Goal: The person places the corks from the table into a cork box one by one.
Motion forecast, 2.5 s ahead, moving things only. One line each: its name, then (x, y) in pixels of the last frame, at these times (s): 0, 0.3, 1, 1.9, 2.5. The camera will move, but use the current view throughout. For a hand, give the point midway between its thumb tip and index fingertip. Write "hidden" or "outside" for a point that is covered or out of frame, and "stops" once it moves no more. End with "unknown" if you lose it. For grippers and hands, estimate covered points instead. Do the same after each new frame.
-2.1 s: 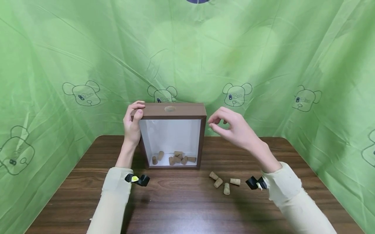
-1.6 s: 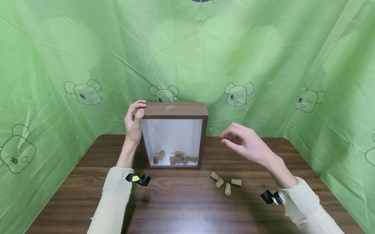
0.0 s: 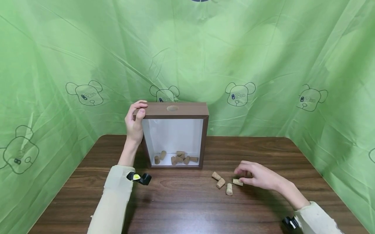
pale wine cork: (237, 182) (237, 182) (237, 182) (229, 167) (217, 148)
right hand: (237, 179) (239, 180) (239, 184) (232, 168) (221, 150)

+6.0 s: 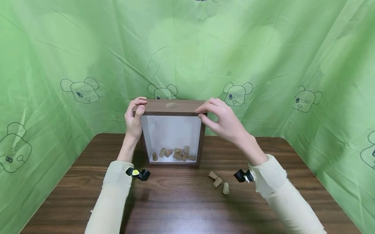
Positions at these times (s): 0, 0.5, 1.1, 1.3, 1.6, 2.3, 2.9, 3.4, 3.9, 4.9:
brown wine cork: (213, 175) (213, 175) (213, 175) (213, 175) (213, 175) (212, 175) (211, 174) (212, 169) (211, 159) (213, 144)
right hand: (197, 115) (206, 129) (210, 149) (210, 156) (210, 167) (211, 177) (210, 176) (210, 170) (211, 161) (213, 146)

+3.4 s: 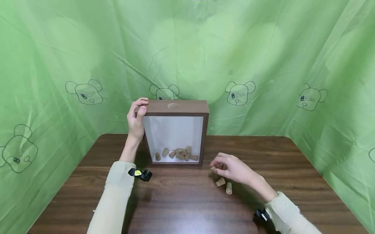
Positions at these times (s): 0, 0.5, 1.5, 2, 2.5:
brown wine cork: (214, 169) (213, 159) (214, 144) (207, 131) (200, 113)
right hand: (212, 170) (213, 160) (214, 146) (208, 133) (200, 115)

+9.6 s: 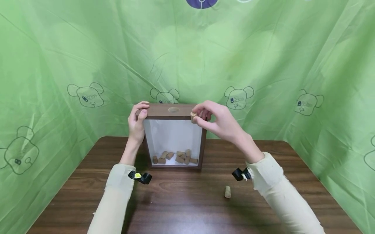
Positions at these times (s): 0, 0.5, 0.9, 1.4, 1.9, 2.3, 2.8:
brown wine cork: (194, 117) (185, 105) (182, 105) (179, 105) (175, 121) hidden hidden
right hand: (193, 117) (184, 105) (181, 104) (177, 104) (177, 105) (185, 108) (196, 124)

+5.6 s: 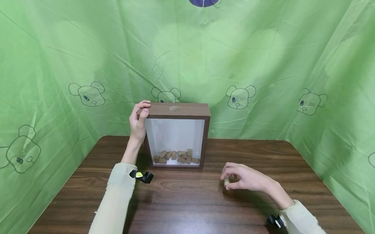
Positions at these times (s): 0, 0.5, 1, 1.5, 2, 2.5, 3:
pale wine cork: (227, 183) (220, 167) (212, 148) (199, 128) (187, 113) (177, 105) (173, 107)
right hand: (224, 186) (218, 171) (210, 153) (199, 133) (185, 117) (175, 107) (170, 107)

